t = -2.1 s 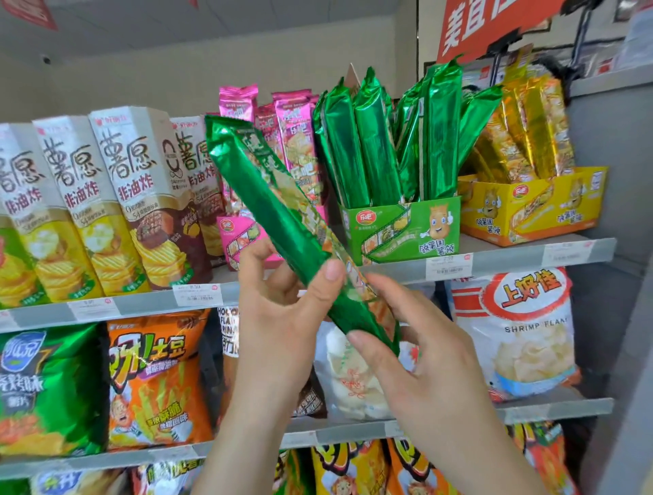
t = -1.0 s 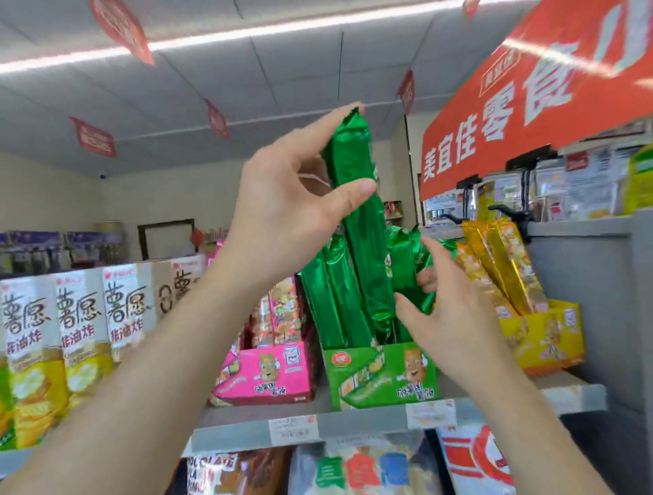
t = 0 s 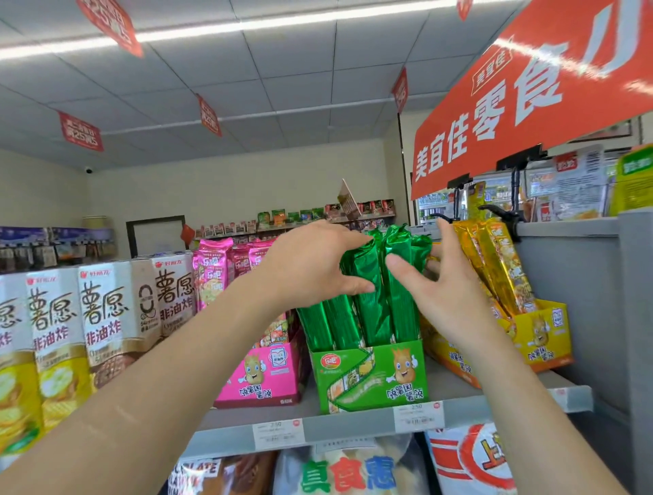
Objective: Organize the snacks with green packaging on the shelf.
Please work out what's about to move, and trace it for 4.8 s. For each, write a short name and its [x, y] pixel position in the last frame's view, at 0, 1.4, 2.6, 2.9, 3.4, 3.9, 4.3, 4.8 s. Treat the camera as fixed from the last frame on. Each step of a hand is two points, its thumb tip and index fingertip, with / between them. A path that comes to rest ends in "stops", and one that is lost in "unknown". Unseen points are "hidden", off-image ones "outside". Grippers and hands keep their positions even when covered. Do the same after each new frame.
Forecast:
green foil snack pack: [344, 314] [278, 425] [344, 459] [315, 433] [322, 389] [299, 403] [303, 399] [287, 398]
left hand: [375, 287]/[367, 230] [270, 327]/[265, 293] [359, 447]/[349, 411] [280, 416]/[309, 382] [327, 434]/[331, 402] [303, 423]/[318, 410] [303, 408]/[299, 375] [263, 386]/[291, 367]
right hand: [388, 257]/[431, 215] [391, 331]/[437, 280] [350, 457]/[309, 493] [327, 458]/outside outside/[322, 454] outside/[318, 460] outside/[338, 452] outside

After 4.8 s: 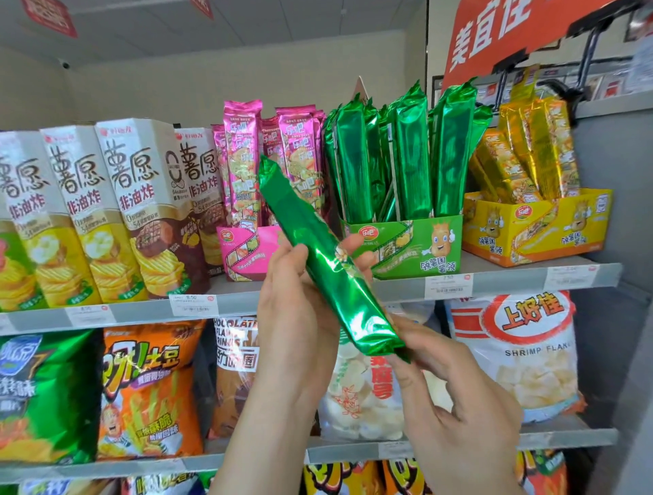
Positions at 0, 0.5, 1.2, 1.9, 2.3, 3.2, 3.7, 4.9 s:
green foil snack pack: [329, 260] [318, 261] [376, 134] [400, 118] [399, 117] [392, 158] stops
green foil snack pack: [354, 163] [354, 163] [354, 163] [354, 163] [354, 163] [372, 144] [360, 104] [347, 317]
left hand: [306, 248]/[328, 238] [284, 226]/[305, 234] [371, 85]/outside [405, 85]/outside [406, 41]/[395, 5] [385, 138]/[368, 59] [314, 31]/outside [283, 213]/[301, 223]
right hand: [389, 351]/[387, 325] [368, 367]/[369, 344] [405, 270]/[399, 258] [402, 197]/[504, 109] [403, 197]/[494, 102] [387, 200]/[482, 117] [423, 212]/[493, 167] [372, 326]/[340, 333]

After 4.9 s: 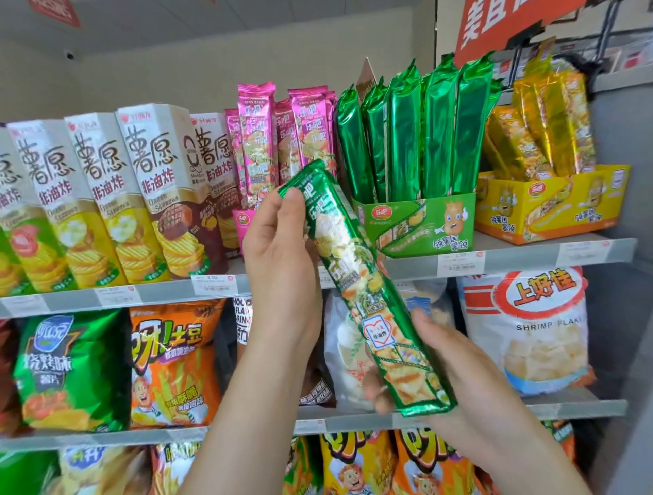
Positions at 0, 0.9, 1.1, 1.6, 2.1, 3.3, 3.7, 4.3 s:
green foil snack pack: [365, 288] [340, 282] [338, 277] [322, 275] [326, 250] [353, 227] [339, 212] [302, 28]
left hand: [300, 192]/[319, 200] [291, 203]/[323, 212] [297, 217]/[308, 216] unknown
right hand: [388, 300]/[356, 308] [359, 353]/[348, 323] [373, 342]/[374, 294] [366, 352]/[374, 291] [371, 336]/[391, 283] [431, 280]/[470, 265] [438, 270]/[424, 247] [476, 174]/[490, 149]

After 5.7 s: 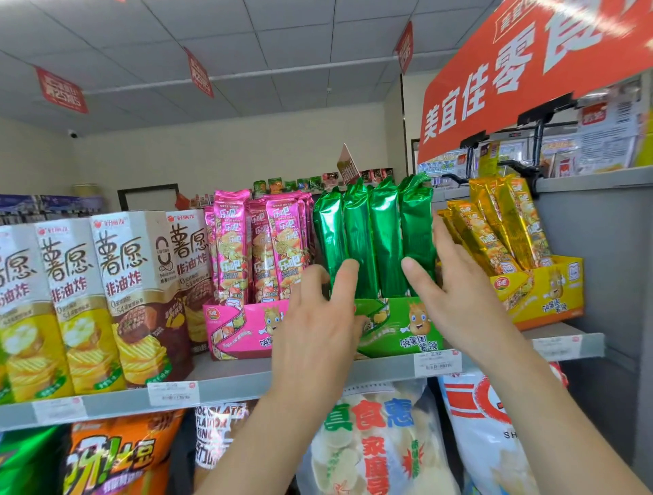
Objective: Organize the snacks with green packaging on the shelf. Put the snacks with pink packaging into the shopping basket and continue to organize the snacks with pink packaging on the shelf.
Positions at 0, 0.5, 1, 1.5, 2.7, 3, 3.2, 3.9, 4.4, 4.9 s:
green display box of snacks: [393, 326] [379, 322] [364, 320] [406, 319] stops
yellow display box of snacks: [531, 294] [531, 294] [505, 296] [525, 294] [527, 307] stops
pink display box of snacks: [255, 329] [255, 329] [255, 329] [255, 329] [284, 327] [265, 329] [265, 337] [269, 341] [240, 347] [240, 347]
pink foil snack pack: [290, 248] [290, 248] [290, 248] [290, 248] [290, 248] [290, 248] [282, 251] [287, 209] [362, 242] [318, 305]
left hand: [370, 317]/[355, 260] [399, 322]/[351, 302] [411, 317]/[412, 328] [362, 323]/[368, 302] [269, 312]/[269, 304] [260, 311]/[258, 289] [258, 314]/[259, 298] [238, 315]/[234, 298] [289, 341]/[305, 326] [324, 428]/[283, 354]
right hand: [403, 258]/[426, 201] [360, 259]/[390, 210] [470, 296]/[472, 267] [478, 294]/[475, 269] [421, 321]/[402, 309] [289, 314]/[294, 273] [273, 281]/[305, 259] [267, 234]/[308, 198] [362, 249]/[327, 242] [281, 331]/[312, 293]

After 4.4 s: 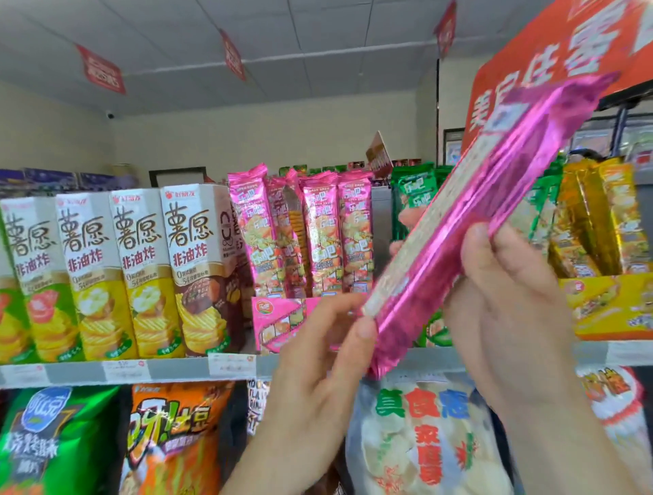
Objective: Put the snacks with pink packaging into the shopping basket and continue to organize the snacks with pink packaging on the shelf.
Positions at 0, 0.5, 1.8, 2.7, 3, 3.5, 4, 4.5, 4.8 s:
pink foil snack pack: [474, 219] [415, 283] [346, 339] [322, 373] [327, 365] [357, 277] [387, 158] [361, 231] [364, 232]
left hand: [379, 320]/[384, 307] [408, 411]/[362, 334] [333, 380]/[349, 361] [302, 229]/[324, 261] [303, 223]/[323, 252] [347, 161]/[358, 177] [314, 284]/[323, 277] [309, 305]/[313, 301] [294, 252]/[305, 239]
right hand: [461, 229]/[424, 220] [368, 309]/[394, 273] [341, 350]/[338, 295] outside/[343, 377] [322, 466]/[353, 374] [316, 323]/[364, 238] [341, 191]/[382, 149] [344, 259]/[377, 227] [339, 267]/[380, 237]

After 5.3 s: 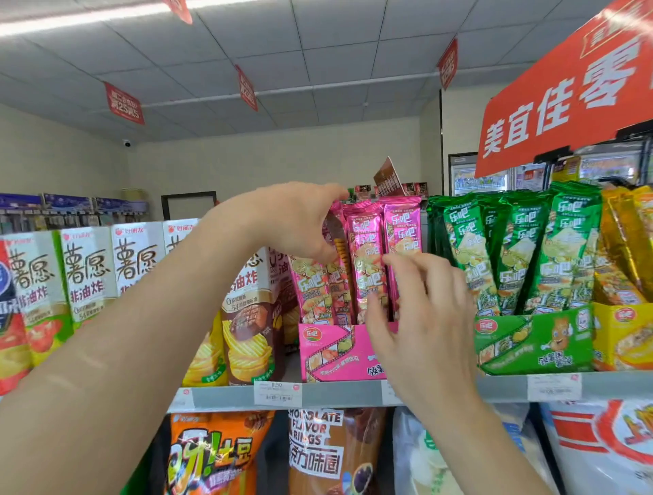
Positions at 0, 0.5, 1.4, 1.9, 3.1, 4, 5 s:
pink foil snack pack: [338, 267] [338, 267] [322, 234] [296, 186] outside outside outside
left hand: [337, 256]/[346, 186] [343, 245]/[352, 202] [323, 196]/[336, 191] [265, 124]/[271, 120] outside outside outside
right hand: [376, 293]/[389, 260] [333, 317]/[364, 300] [329, 270]/[334, 218] [328, 235]/[337, 196] outside outside outside

